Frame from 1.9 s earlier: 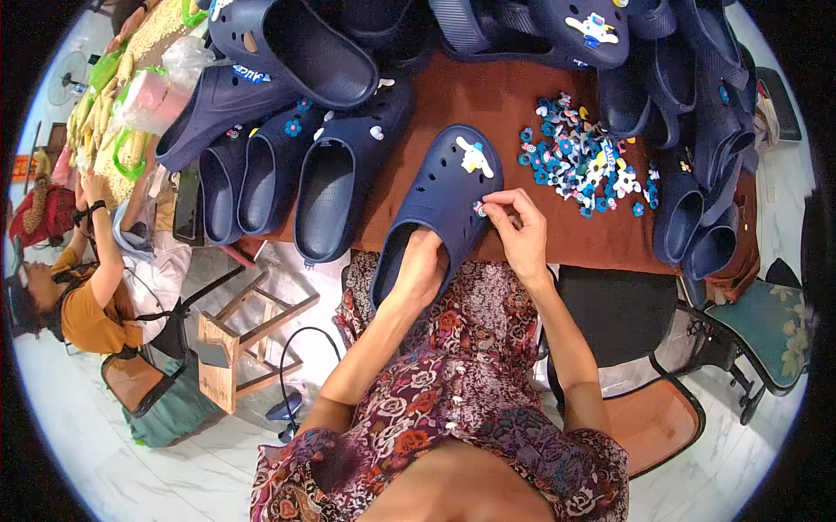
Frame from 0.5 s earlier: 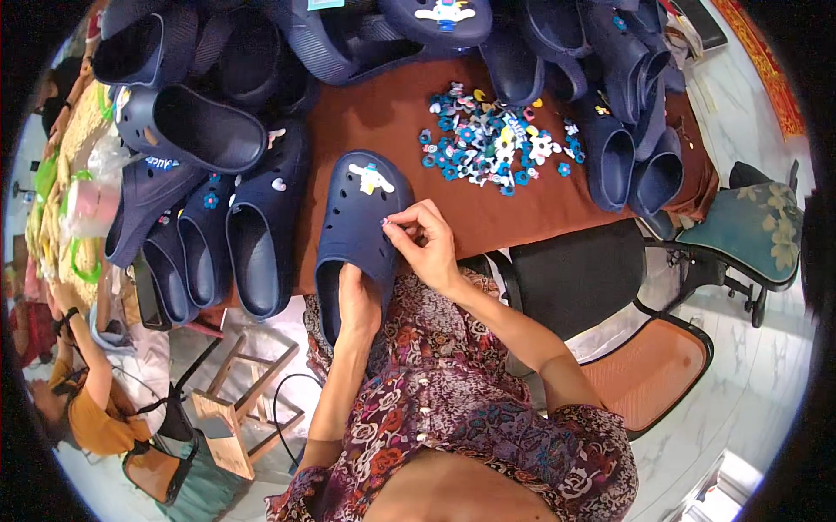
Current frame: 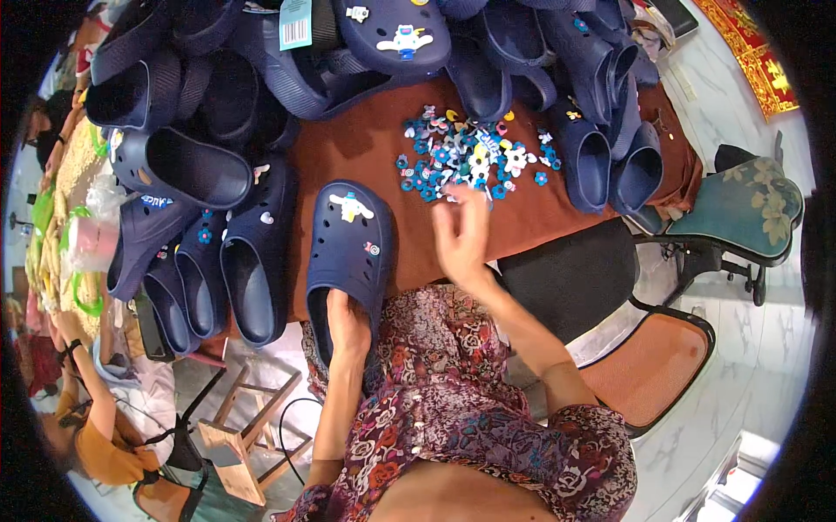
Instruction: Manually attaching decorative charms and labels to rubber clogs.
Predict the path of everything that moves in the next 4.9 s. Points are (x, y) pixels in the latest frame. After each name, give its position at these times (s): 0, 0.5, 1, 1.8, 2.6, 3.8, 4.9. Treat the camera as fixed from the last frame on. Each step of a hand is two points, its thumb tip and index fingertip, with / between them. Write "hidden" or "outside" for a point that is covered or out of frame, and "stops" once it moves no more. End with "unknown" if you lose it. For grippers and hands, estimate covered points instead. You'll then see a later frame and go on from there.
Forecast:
yellow ring charm: hidden hidden hidden hidden (520, 138) (375, 249) (384, 249)
left hand: (340, 275)/(357, 257) (343, 276)/(353, 258) (344, 273)/(351, 258) (331, 285)/(332, 280) (308, 267)/(335, 249) (372, 275)/(363, 254) (391, 280)/(376, 259)
right hand: (441, 208)/(448, 194) (523, 140)/(542, 124) (506, 145)/(500, 142) (542, 149)/(531, 142) (524, 140)/(523, 132) (380, 244)/(374, 234) (386, 245)/(391, 241)

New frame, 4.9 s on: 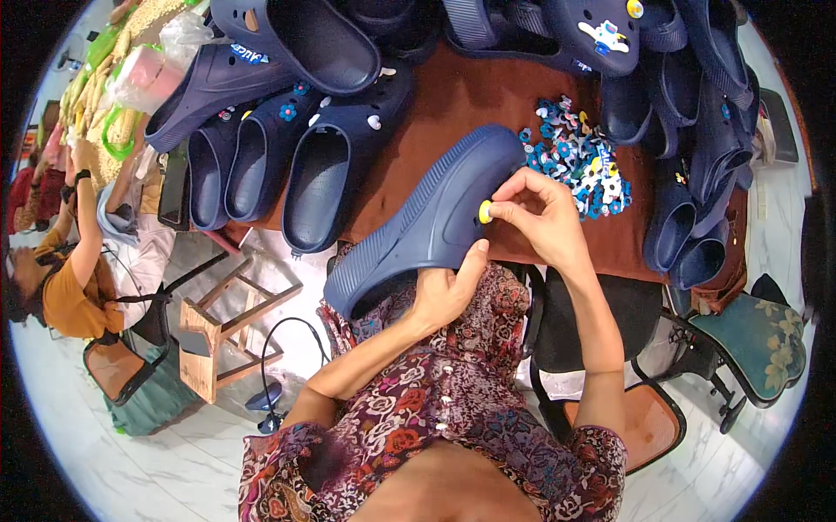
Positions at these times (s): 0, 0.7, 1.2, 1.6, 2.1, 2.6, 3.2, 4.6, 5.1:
navy rubber clog: (428, 219) (423, 209) (433, 215) (436, 218) (435, 221) (439, 214) (436, 204) (429, 208) (427, 210)
small pink charm: hidden hidden (486, 240) (486, 231) (483, 227) (482, 219) (480, 210) stops
yellow ring charm: (486, 211) (473, 196) (477, 195) (468, 175) (459, 174) (455, 169) (451, 159) stops
left hand: (480, 245)/(473, 217) (463, 226)/(461, 200) (450, 214)/(463, 202) (438, 191)/(454, 188) (431, 189)/(450, 184) (424, 180)/(448, 179) (427, 205)/(438, 202) (463, 241)/(457, 225) (459, 236)/(450, 227)
right hand: (491, 209)/(496, 207) (474, 208)/(484, 189) (485, 215)/(486, 187) (478, 175)/(473, 165) (464, 178)/(465, 167) (459, 181)/(464, 167) (551, 206)/(560, 198) (470, 229)/(465, 220) (469, 228)/(468, 222)

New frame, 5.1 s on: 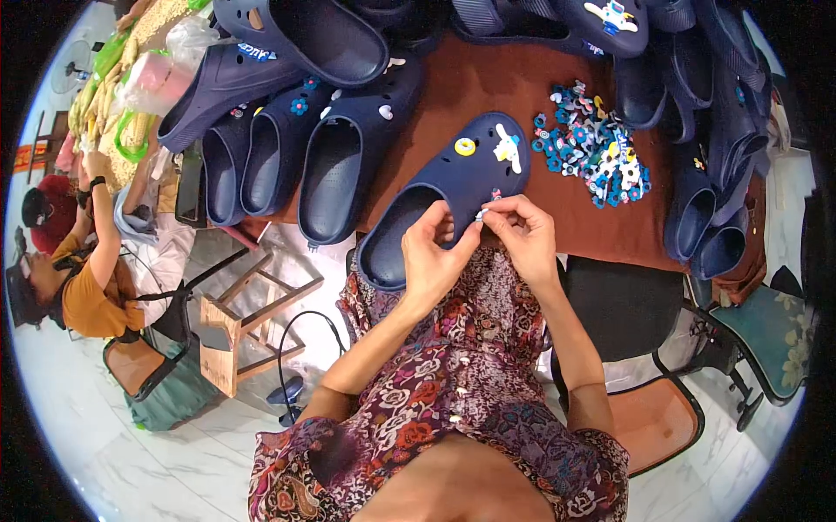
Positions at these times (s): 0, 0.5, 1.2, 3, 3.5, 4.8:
navy rubber clog: (443, 198) (443, 194) (445, 193) (472, 175) (552, 125) hidden
small pink charm: (496, 196) (497, 194) (500, 191) (463, 146) (543, 114) hidden
yellow ring charm: (465, 146) (470, 145) (470, 141) (412, 121) (461, 82) hidden
small white figure charm: (481, 214) (475, 212) (481, 208) (446, 179) (531, 162) hidden
left hand: (475, 225)/(466, 216) (470, 221)/(462, 212) (474, 225)/(479, 195) (460, 180)/(452, 156) (559, 198)/(534, 153) unknown
right hand: (485, 216)/(485, 210) (480, 212)/(483, 211) (484, 219)/(488, 197) (447, 291)/(479, 247) (511, 256)/(543, 229) (774, 133)/(758, 124)

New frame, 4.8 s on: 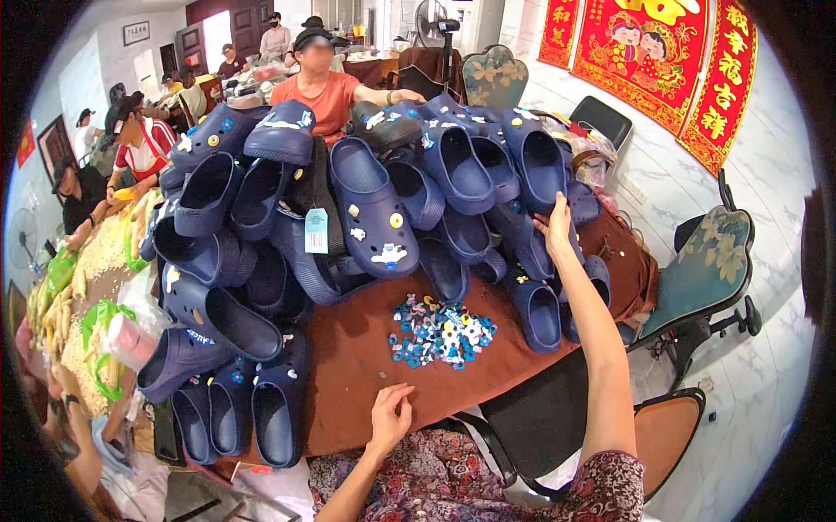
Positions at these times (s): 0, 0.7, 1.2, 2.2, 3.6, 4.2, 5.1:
navy rubber clog: (536, 159) (538, 175) (555, 160) (559, 158) (540, 170) (540, 170) hidden
navy rubber clog: (592, 290) (592, 290) (592, 290) (592, 290) (590, 294) (589, 296) (432, 375)
yellow ring charm: (516, 121) (513, 130) (536, 119) hidden hidden hidden hidden
right hand: (560, 192)/(551, 198) (557, 208)/(545, 214) (580, 184)/(566, 192) (578, 179)/(567, 193) (587, 306)/(593, 303) (577, 297)/(584, 296) (464, 419)/(473, 417)

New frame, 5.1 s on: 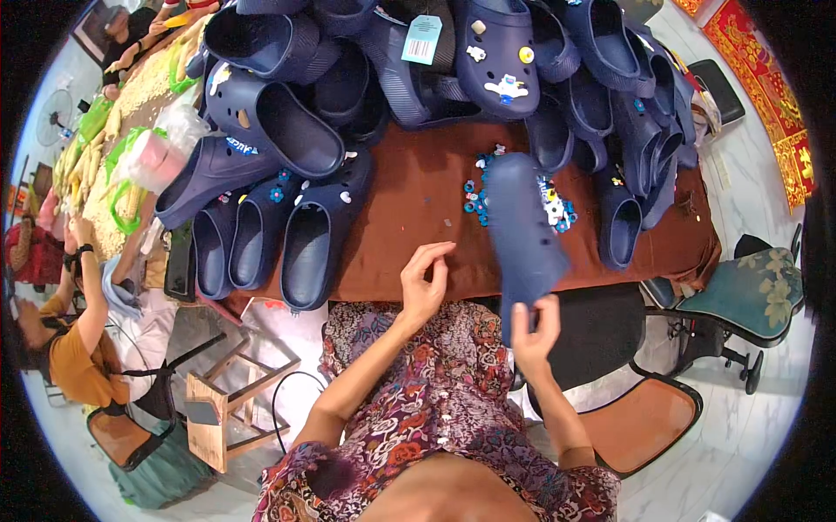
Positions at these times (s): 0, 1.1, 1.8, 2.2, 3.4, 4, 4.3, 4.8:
navy rubber clog: (525, 241) (413, 256) (401, 255) (400, 246) (410, 256) stops
white long-eared cartoon charm: hidden hidden hidden hidden hidden (544, 210) (491, 203) (428, 205)
left hand: (440, 258)/(450, 246) (387, 281)/(384, 262) (401, 264)/(407, 258) (407, 274)/(406, 263) (401, 254)/(401, 245) (401, 250)/(406, 241) (403, 247)/(413, 237) (414, 260)/(422, 241)
right hand: (519, 305)/(530, 306) (439, 278)/(446, 249) (432, 296)/(428, 266) (429, 265)/(406, 246) (504, 225)/(507, 216) (542, 214)/(543, 210) (502, 202)/(495, 196) (430, 196)/(430, 191)

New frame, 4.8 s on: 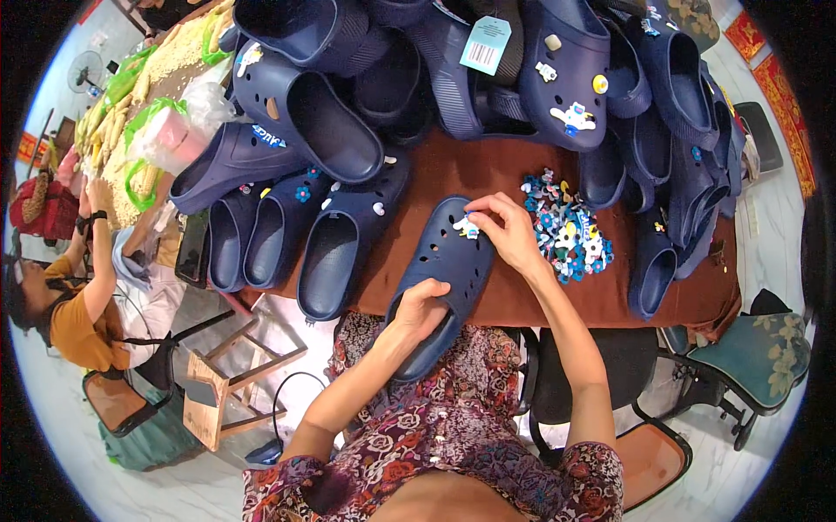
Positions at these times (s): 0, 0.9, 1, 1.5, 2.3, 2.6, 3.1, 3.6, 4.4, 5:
blue flower charm: hidden hidden hidden hidden hidden hidden hidden (525, 246) (475, 272) (475, 273)
right hand: (472, 217)/(472, 211) (465, 220)/(473, 218) (468, 218)/(477, 219) (470, 216)/(474, 208) (472, 221)/(473, 211) (525, 223)/(521, 215) (517, 257)/(530, 244) (527, 250)/(530, 245) (483, 269)/(482, 264) (478, 272)/(486, 257)

